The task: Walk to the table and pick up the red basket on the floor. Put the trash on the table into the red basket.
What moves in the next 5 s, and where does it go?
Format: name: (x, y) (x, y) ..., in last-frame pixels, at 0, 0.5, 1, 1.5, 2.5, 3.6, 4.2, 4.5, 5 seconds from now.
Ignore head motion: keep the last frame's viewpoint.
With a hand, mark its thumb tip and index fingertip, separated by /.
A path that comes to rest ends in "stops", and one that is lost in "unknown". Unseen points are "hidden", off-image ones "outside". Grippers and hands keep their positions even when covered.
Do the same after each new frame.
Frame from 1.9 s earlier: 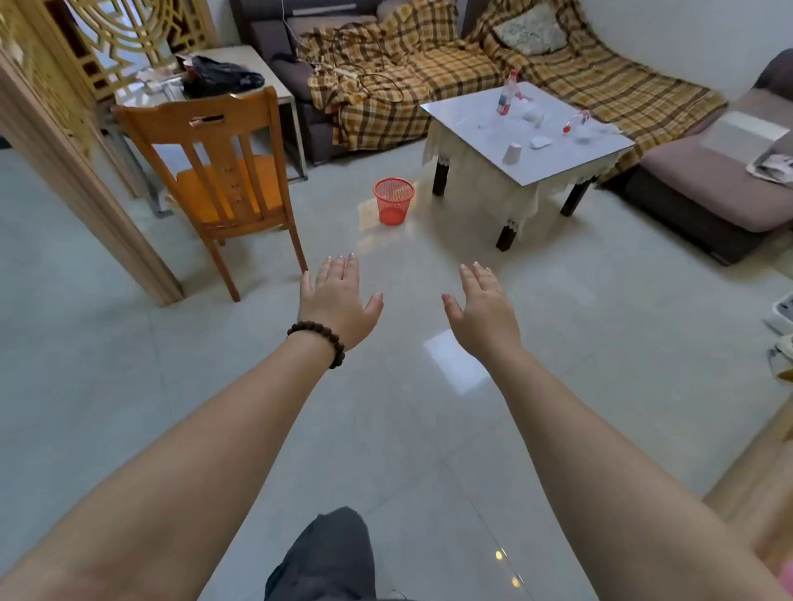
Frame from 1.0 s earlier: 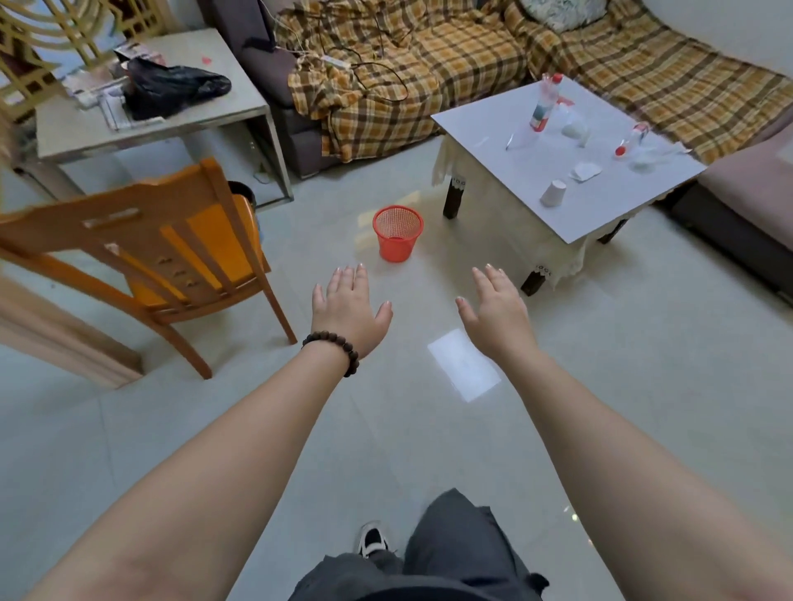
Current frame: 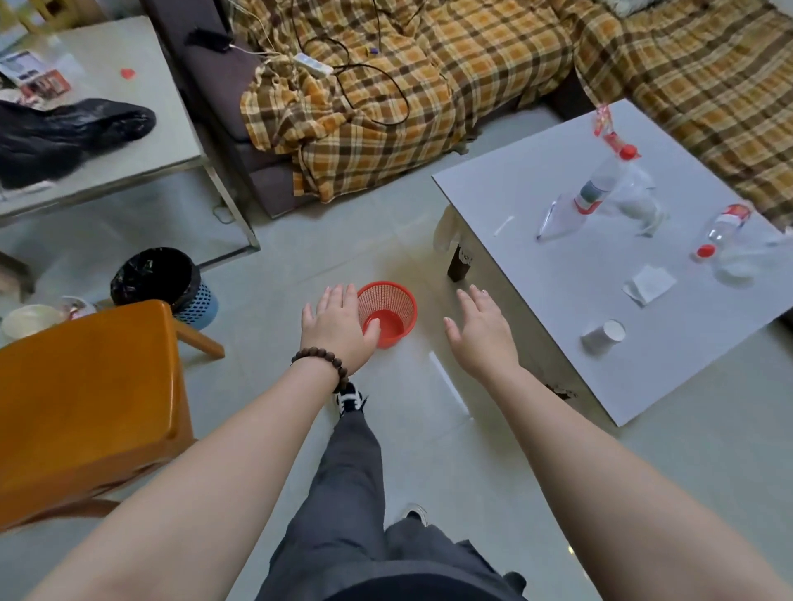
red plastic basket: (385, 313) (385, 313) (385, 313) (385, 319) (415, 178) (476, 166) (473, 155) (493, 144) (481, 136)
clear pouch with pink label: (559, 219) (559, 219) (559, 219) (559, 219) (559, 219) (559, 219) (549, 193) (527, 128) (478, 130)
left hand: (373, 315)/(347, 280) (333, 229)/(316, 210) (351, 264)/(338, 249) (369, 300)/(359, 297) (369, 130)/(376, 111) (470, 114)/(474, 101) (467, 106)/(467, 98) (485, 91)/(481, 78) (469, 80)/(469, 72)
right hand: (449, 314)/(463, 287) (404, 239)/(417, 224) (404, 276)/(414, 268) (402, 310)/(411, 300) (475, 164)/(480, 140) (552, 197)/(591, 201) (553, 185)/(575, 180) (535, 117)/(559, 106) (503, 122)/(526, 101)

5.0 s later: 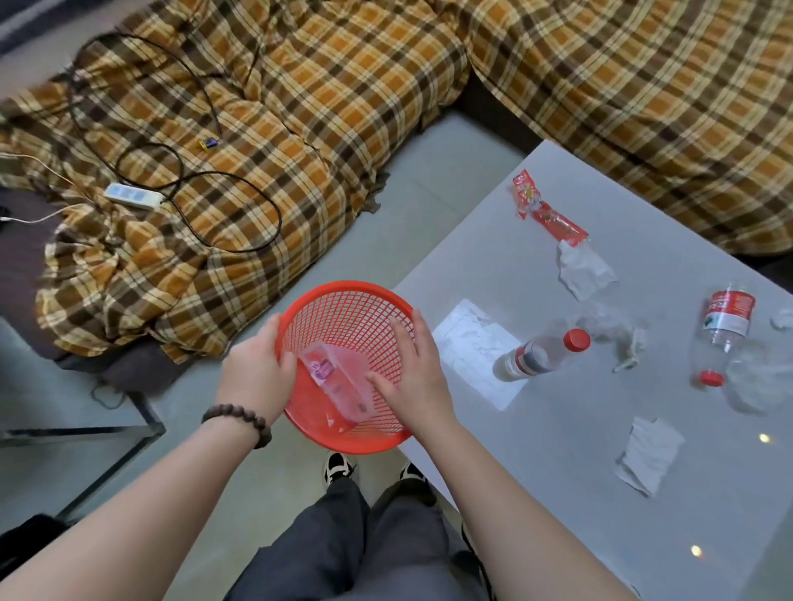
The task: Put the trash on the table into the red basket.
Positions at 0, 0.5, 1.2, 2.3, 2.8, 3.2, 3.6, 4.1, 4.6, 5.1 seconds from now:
red plastic basket: (349, 367) (319, 381) (339, 389) (389, 356) (394, 336) (418, 321) (423, 344) (486, 422) (510, 505) (558, 548)
clear pouch with pink label: (338, 378) (317, 392) (325, 396) (366, 353) (372, 340) (398, 309) (408, 339) (457, 397) (482, 475) (506, 498)
thin white strip: (433, 412) (433, 409) (416, 353) (379, 390) (381, 373) hidden hidden hidden hidden hidden
plastic bottle with red cap: (539, 356) (539, 356) (539, 356) (541, 354) (555, 293) (395, 349) (408, 387) (475, 445) (504, 517) (535, 549)
white paper cup: (608, 588) (608, 588) (608, 588) (608, 588) (608, 588) (608, 588) (608, 588) (608, 588) (611, 587) (746, 598)
left hand: (286, 340)/(286, 312) (256, 363)/(259, 339) (278, 364)/(282, 337) (334, 305)/(340, 281) (338, 285)/(341, 268) (344, 272)/(353, 265) (354, 295)/(364, 292) (424, 374)/(438, 363) (457, 502)/(458, 473) (488, 530)/(496, 489)
right hand: (369, 368)/(397, 313) (421, 417)/(445, 399) (423, 352)/(419, 351) (557, 358)/(560, 326) (622, 322)/(646, 289) (417, 351)/(413, 330) (431, 398)/(454, 351) (613, 591)/(658, 566) (602, 600)/(625, 560) outside

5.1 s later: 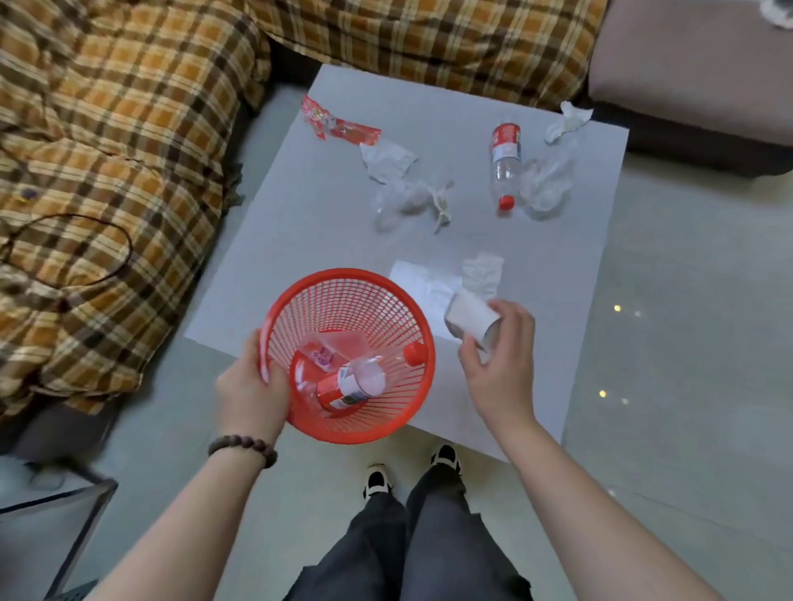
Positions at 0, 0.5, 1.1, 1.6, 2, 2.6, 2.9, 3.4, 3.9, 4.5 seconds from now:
red plastic basket: (347, 356) (358, 366) (399, 353) (652, 385) (731, 349) (587, 208) (540, 219) (544, 305) (572, 374) (575, 319)
clear pouch with pink label: (331, 351) (360, 349) (403, 347) (669, 381) (746, 342) (596, 201) (545, 208) (538, 292) (556, 364) (568, 325)
plastic bottle with red cap: (364, 378) (343, 408) (413, 386) (668, 418) (748, 379) (617, 224) (568, 226) (559, 294) (571, 357) (585, 319)
white paper cup: (473, 317) (319, 349) (357, 357) (608, 400) (687, 366) (568, 244) (529, 257) (556, 336) (590, 396) (587, 363)
white tissue: (482, 275) (482, 275) hidden hidden hidden hidden hidden hidden (478, 294) (497, 261)
left hand: (271, 361)/(274, 330) (263, 356)/(267, 319) (305, 334)/(318, 304) (546, 380)/(547, 344) (639, 349)/(616, 314) (529, 255)/(515, 232) (501, 282)/(491, 260) (565, 379)/(537, 370) (621, 429)/(593, 443) (603, 384)/(567, 395)
right hand: (468, 333)/(488, 302) (318, 360)/(317, 311) (474, 377)/(505, 319) (762, 402)/(765, 330) outside (651, 166)/(620, 120) (588, 168)/(545, 134) (536, 238)/(490, 232) (503, 275)/(475, 283) (528, 240)/(513, 245)

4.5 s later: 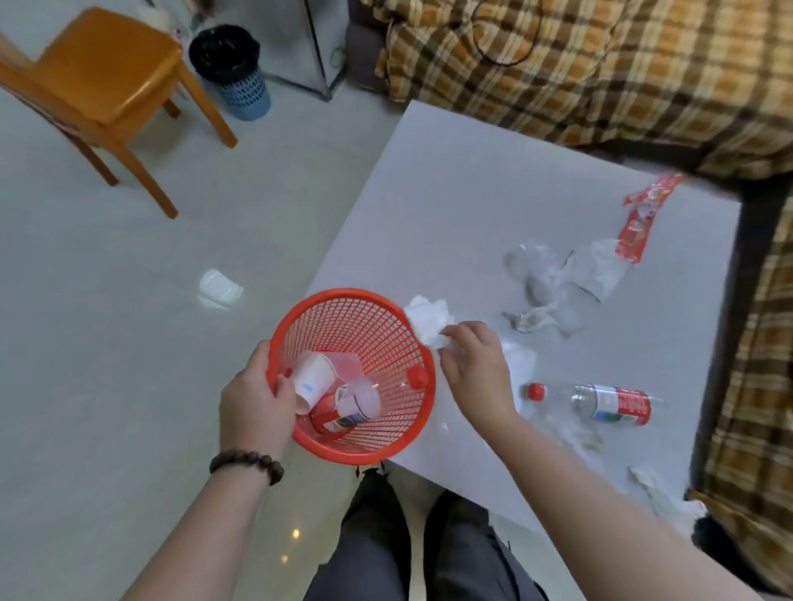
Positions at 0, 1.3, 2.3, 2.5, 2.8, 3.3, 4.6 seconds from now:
red plastic basket: (352, 375) (465, 378) (589, 402) (577, 398) (560, 392) (555, 392) (537, 376)
plastic bottle with red cap: (359, 400) (483, 408) (546, 426) (555, 428) (559, 426) (567, 427) (518, 414)
white paper cup: (310, 380) (443, 382) (529, 388) (525, 388) (522, 386) (536, 388) (489, 378)
white tissue: (429, 320) (490, 366) hidden hidden hidden hidden hidden
crumpled clear plastic bag: (572, 436) (535, 432) (536, 347) (555, 361) (556, 368) (568, 370) (515, 337)
twisted white tissue: (669, 499) (669, 499) (669, 499) (669, 499) (669, 499) (665, 486) (530, 377)
left hand: (278, 373)/(277, 342) (411, 364)/(419, 337) (512, 358)/(533, 325) (514, 355)/(522, 325) (511, 363)/(516, 328) (519, 368)/(507, 316) (473, 351)/(474, 316)
right hand: (446, 351)/(442, 335) (561, 458)/(556, 445) (553, 387)/(574, 345) (596, 407)/(618, 361) (670, 483)/(691, 451) (668, 502)/(657, 483) (558, 395)/(552, 345)

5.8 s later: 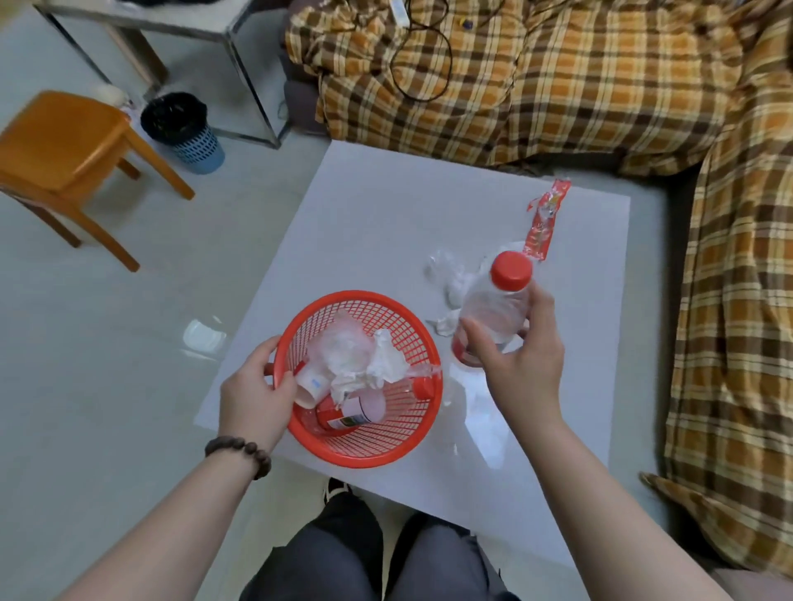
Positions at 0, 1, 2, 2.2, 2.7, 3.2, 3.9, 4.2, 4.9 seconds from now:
red plastic basket: (358, 378) (367, 397) (628, 519) (741, 571) outside (689, 282) (554, 344) (558, 396) (555, 442)
plastic bottle with red cap: (365, 405) (440, 423) (679, 574) outside outside (737, 296) (582, 318) (572, 357) (554, 401)
crumpled clear plastic bag: (343, 348) hidden (677, 525) outside outside (718, 263) (548, 310) (543, 361) (520, 404)
plastic bottle with red cap: (493, 310) (342, 376) (610, 493) (728, 552) (784, 489) (674, 273) (547, 351) (554, 408) (541, 453)
clear plastic bag with tissue wad: (447, 288) (447, 288) (447, 288) (447, 288) (447, 288) (447, 288) (447, 288) (447, 288) (460, 319)
left hand: (288, 370)/(287, 338) (293, 363)/(290, 333) (546, 488)/(540, 442) (643, 546)/(631, 492) (711, 494)/(682, 448) (633, 291)/(602, 276) (549, 407)/(521, 401) (576, 466)/(546, 481) (597, 511)/(577, 541)
right hand: (467, 317)/(512, 279) (313, 342)/(384, 291) (678, 582)/(758, 523) outside outside (740, 300)/(757, 231) (579, 315)/(536, 262) (567, 351)/(509, 313) (466, 321)/(463, 322)

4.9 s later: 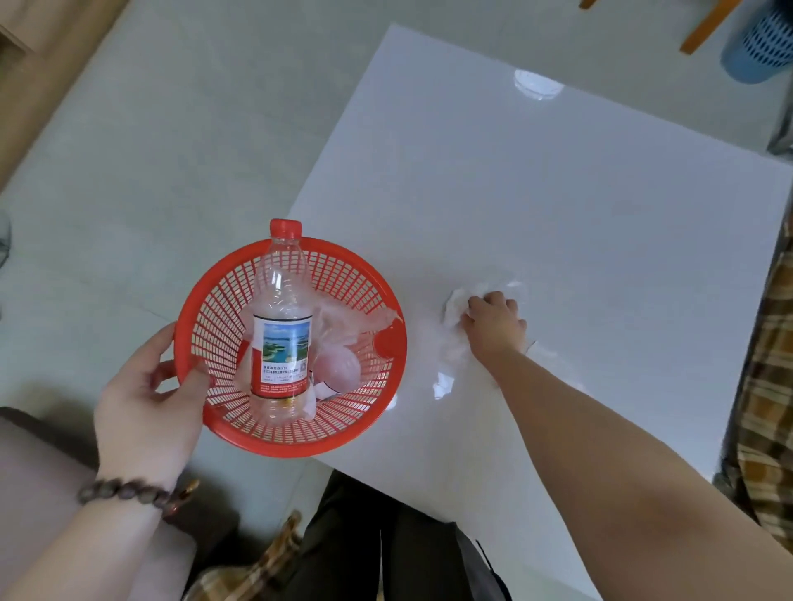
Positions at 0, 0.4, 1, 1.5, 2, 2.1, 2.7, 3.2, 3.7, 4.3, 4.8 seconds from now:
red plastic basket: (290, 347) (327, 357) (462, 434) (479, 416) (436, 403) (422, 393) (420, 416) (517, 453) (504, 492) (513, 447) (591, 461)
plastic bottle with red cap: (341, 366) (370, 388) hidden hidden (500, 423) (486, 412) (477, 446) hidden hidden (575, 504) (650, 491)
crumpled clear plastic bag: (343, 320) (384, 341) hidden hidden hidden hidden hidden hidden hidden hidden hidden
plastic bottle with red cap: (283, 328) (311, 338) (430, 410) (451, 389) (419, 381) (407, 370) (400, 397) (514, 325) (488, 373) (514, 374) (595, 399)
clear plastic bag with tissue wad: (477, 312) (520, 302) (489, 336) (549, 406) (486, 395) (476, 388) (466, 412) (618, 401) (590, 441) (585, 427) (674, 446)
white tissue: (554, 367) (554, 367) (554, 367) (554, 367) (554, 367) (536, 378) (568, 361) (450, 481) (409, 465) (460, 455) (567, 494)
red snack wrapper: (641, 471) (641, 471) (641, 471) (641, 471) (641, 471) (641, 471) (641, 471) (641, 471) (641, 471) (641, 471) (619, 470)
left hand: (200, 358)/(174, 320) (232, 351)/(217, 312) (343, 387)/(346, 360) (378, 411)/(343, 362) (357, 424)/(330, 378) (343, 424)/(317, 375) (342, 430)/(314, 388) (365, 475)/(365, 400) (362, 483)/(349, 449) (411, 422)/(397, 387) (540, 493)/(506, 462)
right hand: (472, 313)/(472, 313) (532, 297)/(539, 316) (423, 436)/(441, 358) (538, 510)/(547, 413) (544, 413)/(563, 367) (532, 417)/(548, 366) (603, 390)/(596, 360) (462, 548)/(456, 434) (391, 500)/(367, 412) (674, 527)/(715, 470) (604, 482)/(627, 435)

